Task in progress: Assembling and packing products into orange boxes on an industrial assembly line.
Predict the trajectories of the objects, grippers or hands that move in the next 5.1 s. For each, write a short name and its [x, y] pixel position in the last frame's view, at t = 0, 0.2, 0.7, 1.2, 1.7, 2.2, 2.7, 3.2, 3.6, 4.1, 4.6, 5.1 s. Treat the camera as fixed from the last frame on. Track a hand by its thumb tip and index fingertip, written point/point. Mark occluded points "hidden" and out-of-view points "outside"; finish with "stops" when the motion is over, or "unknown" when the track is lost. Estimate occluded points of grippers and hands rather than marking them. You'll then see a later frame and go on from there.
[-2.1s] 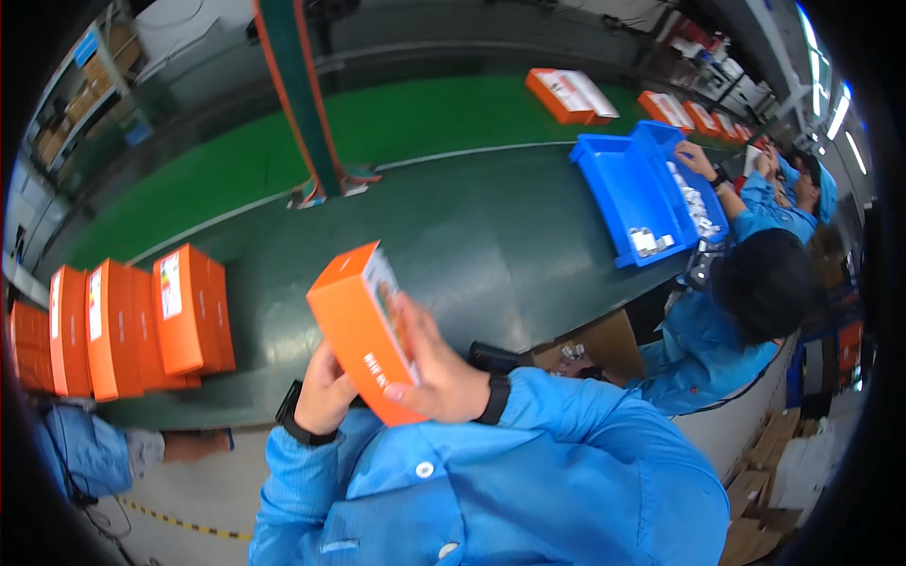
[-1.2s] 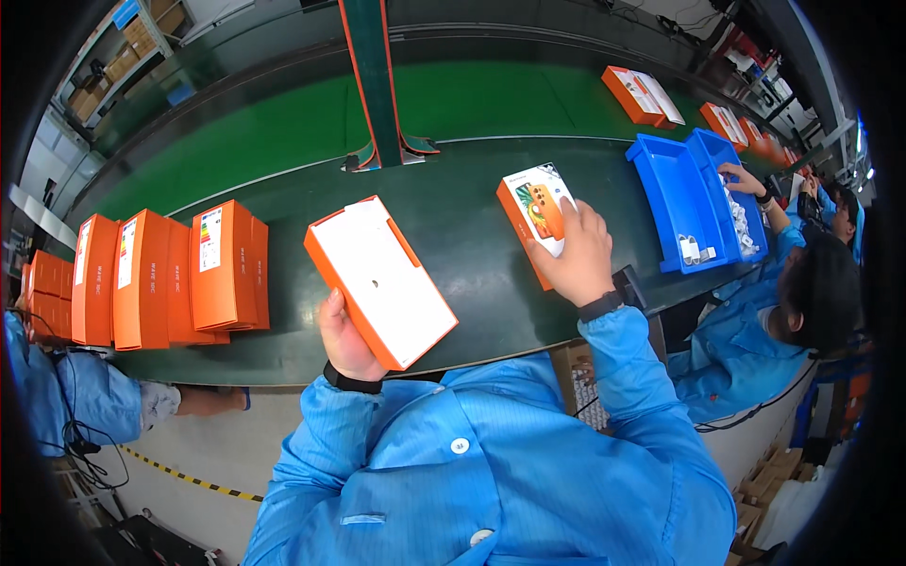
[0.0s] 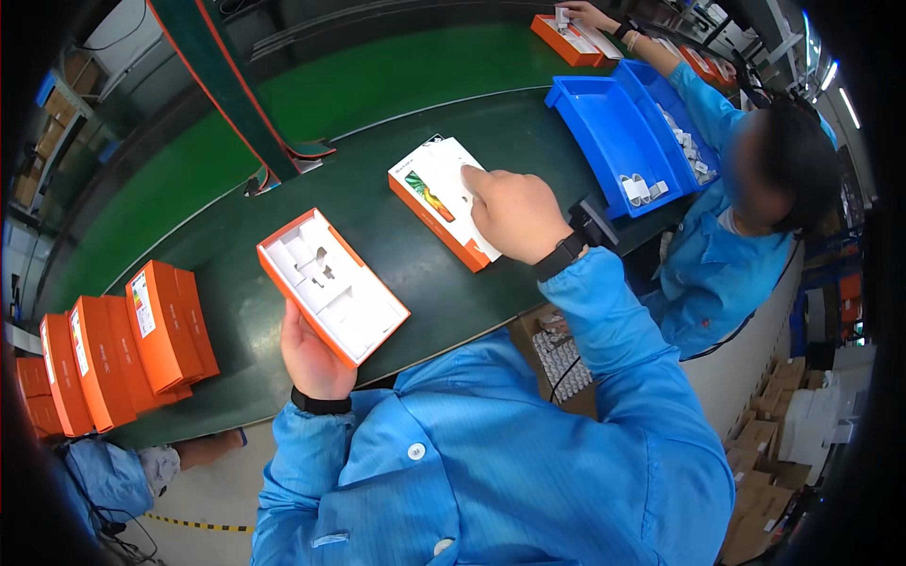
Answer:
orange phone box lid: [444, 207] [444, 207] [444, 207] [444, 207] [444, 207] [437, 217] [443, 215] [449, 206] [433, 72] [432, 68] [469, 55] [469, 55]
orange box base with white tray: [333, 287] [352, 280] [382, 282] [378, 295] [373, 308] [388, 294] [402, 274] [407, 267] [390, 97] [389, 76] [421, 52] [421, 52]
white cardboard insert: [456, 187] [451, 191] [470, 194] [495, 184] [523, 189] [453, 223] [451, 217] [456, 208] [437, 61] [435, 52] [466, 35] [466, 35]
left hand: [285, 299]/[311, 264] [306, 288]/[330, 259] [331, 284]/[335, 267] [338, 294]/[335, 272] [338, 303]/[331, 280] [357, 287]/[338, 266] [376, 273]/[357, 255] [324, 362]/[312, 338] [326, 379]/[308, 354] [331, 381]/[312, 355] [300, 364]/[292, 352] [168, 350]/[131, 330]
right hand: [484, 194]/[473, 172] [473, 207]/[467, 179] [476, 210]/[472, 175] [494, 194]/[493, 154] [519, 185]/[521, 140] [448, 235]/[453, 179] [445, 256]/[455, 177] [449, 241]/[459, 166] [415, 81]/[442, 37] [400, 61]/[433, 29] [416, 244]/[410, 213] [416, 247]/[408, 217]

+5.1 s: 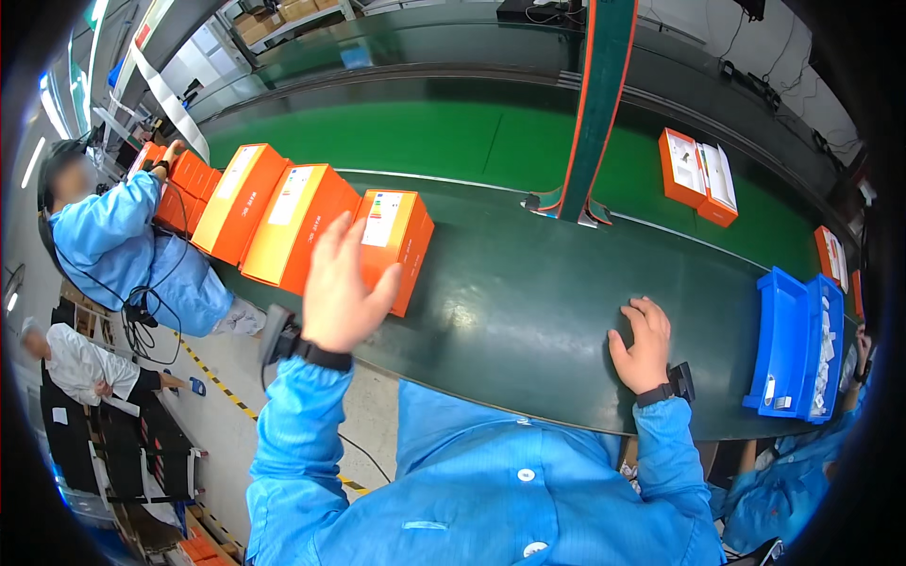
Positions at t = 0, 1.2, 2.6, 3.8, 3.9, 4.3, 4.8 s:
orange phone box lid: [385, 248] [554, 353] [685, 335] [665, 332] [666, 332] [661, 338] [710, 271]
orange box base with white tray: hidden [596, 370] [533, 344] [612, 336] [613, 335] [642, 341] [694, 261]
white cardboard insert: hidden hidden [549, 345] [701, 333] [702, 333] [699, 330] [734, 250]
left hand: [380, 268]/[357, 227] [532, 390]/[536, 322] [470, 312]/[513, 301] [562, 303]/[580, 300] [561, 304]/[579, 300] [568, 312]/[575, 307] [490, 367]/[492, 331]
right hand: [616, 337]/[626, 311] [560, 395]/[587, 314] [647, 358]/[686, 314] [666, 370]/[684, 342] [657, 376]/[686, 342] [636, 380]/[673, 342] [682, 313]/[718, 279]

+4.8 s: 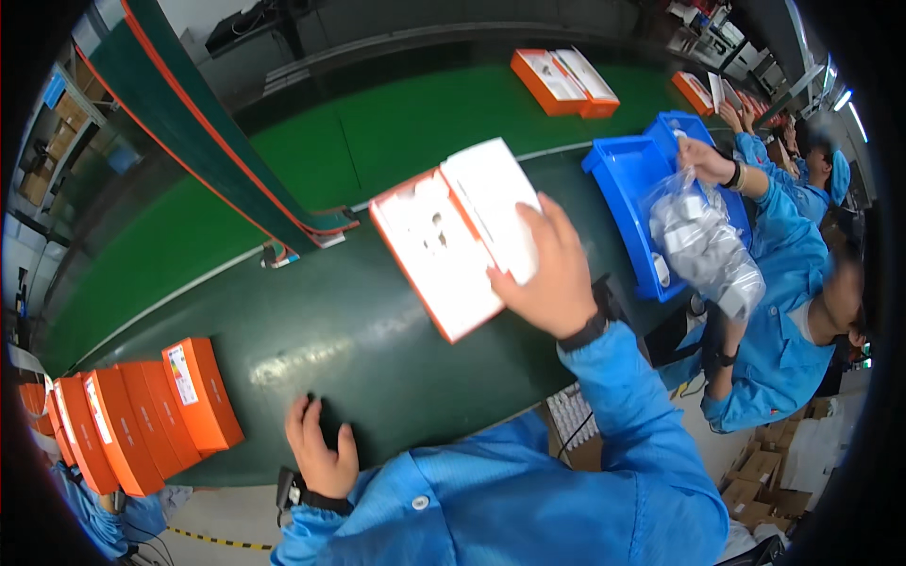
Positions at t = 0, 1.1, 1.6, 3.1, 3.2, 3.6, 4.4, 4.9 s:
orange phone box lid: [493, 219] [569, 92] stops
orange box base with white tray: [436, 255] [523, 93] stops
white cardboard insert: [494, 202] [567, 73] stops
orange phone box lid: [201, 393] [201, 393] [241, 366] [383, 397] [380, 398] [453, 317] [472, 309] [451, 295]
orange box base with white tray: hidden hidden [234, 386] [340, 449] [335, 451] [292, 424] [341, 420] [420, 362]
white cardboard insert: hidden hidden hidden hidden hidden [304, 421] [380, 401] [458, 285]
left hand: [343, 431]/[319, 402] [247, 409]/[215, 398] [264, 390]/[219, 369] [369, 446]/[343, 360] [368, 447]/[342, 361] [285, 435]/[295, 371] [320, 413]/[342, 366] [377, 363]/[357, 336]
right hand: [494, 269]/[519, 205] [467, 327]/[461, 301] [457, 334]/[455, 309] [400, 422]/[393, 334] [399, 423]/[393, 333] [446, 340]/[473, 248] [447, 375]/[427, 333] [469, 326]/[491, 268]

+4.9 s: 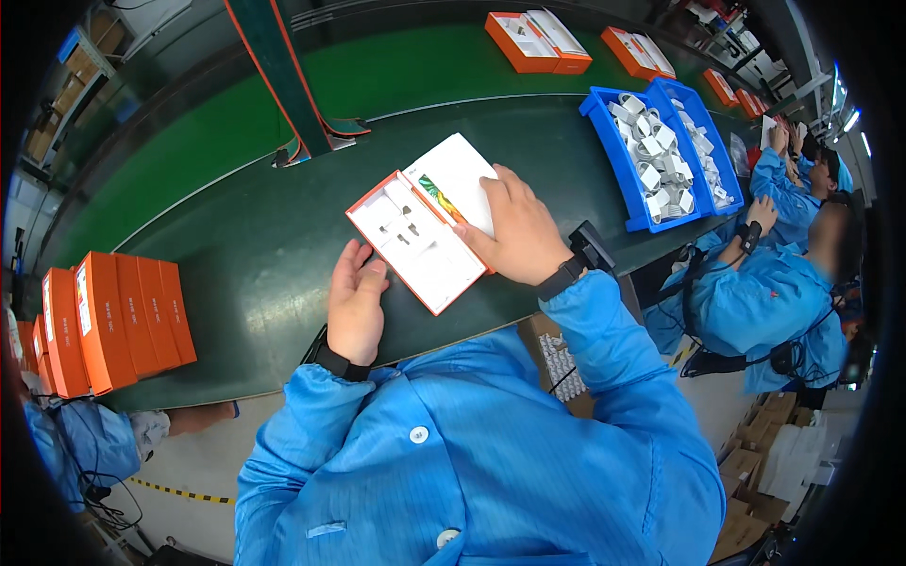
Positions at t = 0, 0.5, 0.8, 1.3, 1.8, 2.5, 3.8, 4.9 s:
orange phone box lid: [450, 195] [469, 116] [460, 28] [443, 51] [588, 52] stops
orange box base with white tray: [416, 242] [418, 155] [412, 37] [398, 62] [549, 40] stops
white cardboard insert: [457, 178] [475, 108] [464, 14] [440, 36] [585, 35] stops
orange phone box lid: [103, 321] [103, 321] [103, 321] [103, 321] [103, 321] [109, 323] [344, 307] [405, 230]
orange box base with white tray: hidden hidden hidden hidden hidden hidden [324, 318] [275, 282]
left hand: [372, 262]/[355, 242] [350, 333]/[331, 298] [343, 355]/[325, 325] [349, 355]/[332, 329] [298, 350]/[287, 331] [150, 376]/[107, 331] [346, 385]/[309, 312] [277, 334]/[282, 259]
right hand: [464, 232]/[489, 180] [469, 155]/[498, 103] [445, 39]/[479, 20] [419, 62]/[445, 30] [410, 288]/[394, 256] [412, 293]/[397, 266] [346, 387]/[325, 297] [405, 266]/[402, 195]

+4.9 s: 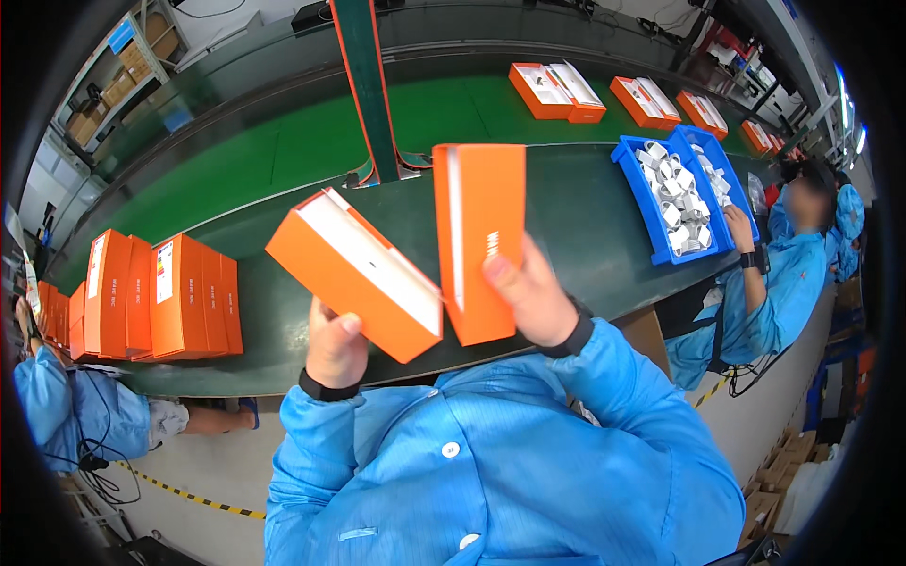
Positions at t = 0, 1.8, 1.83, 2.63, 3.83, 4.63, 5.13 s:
orange phone box lid: [481, 241] [493, 228] [493, 228] [478, 222] [551, 119] [568, 66] [568, 66]
orange box base with white tray: [354, 277] [395, 300] [393, 301] [423, 270] [500, 135] [537, 75] [537, 75]
white cardboard insert: [372, 260] [433, 274] [433, 274] [486, 233] [554, 108] [508, 74] [583, 60]
left hand: [354, 319]/[359, 261] [397, 350]/[398, 304] [392, 350]/[396, 305] [381, 292]/[393, 282] [370, 346]/[356, 325] [379, 363]/[363, 338] [379, 363]/[363, 340]
right hand: [483, 265]/[475, 215] [442, 298]/[438, 273] [448, 291]/[445, 278] [494, 269]/[494, 223] [528, 166]/[555, 122] [501, 99]/[523, 85] [565, 74]/[589, 78]

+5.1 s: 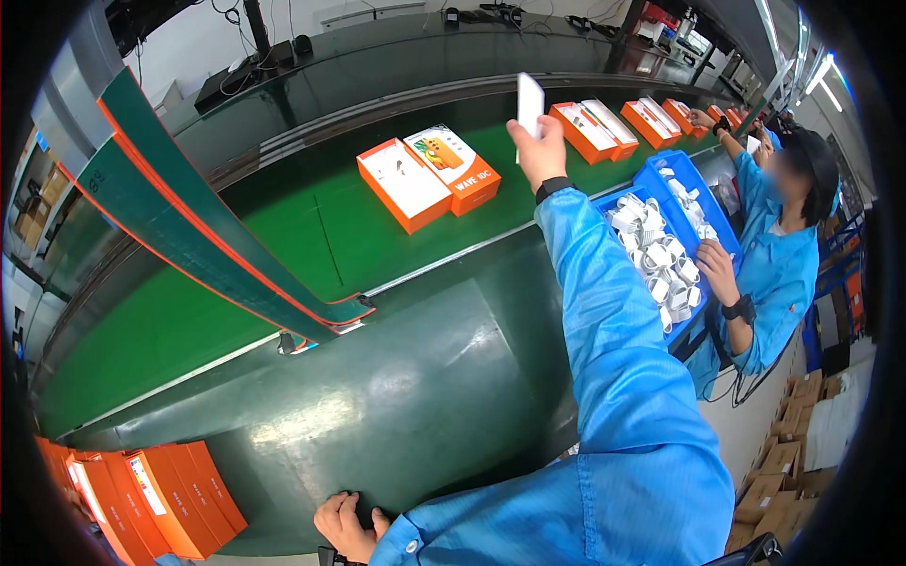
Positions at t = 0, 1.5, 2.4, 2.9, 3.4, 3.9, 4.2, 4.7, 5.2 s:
white cardboard insert: [529, 106] [553, 89] [506, 141] [560, 137] stops
orange phone box: [168, 502] [168, 502] [168, 502] [168, 502] [165, 485] [207, 495] [366, 513] [389, 500] [395, 490]
left hand: [376, 509]/[353, 494] [373, 510]/[349, 496] [371, 511]/[347, 496] [377, 505]/[361, 490] [195, 509]/[163, 496] [222, 514]/[176, 496] [375, 564]/[329, 503] [386, 537]/[371, 482] [380, 543]/[340, 469]
right hand: [508, 126]/[536, 122] [539, 102]/[552, 106] [508, 159]/[526, 138] [466, 342]/[460, 319] [438, 432]/[425, 417] [432, 456]/[420, 420] [389, 558]/[367, 462] [404, 540]/[397, 448] [442, 522]/[434, 430]

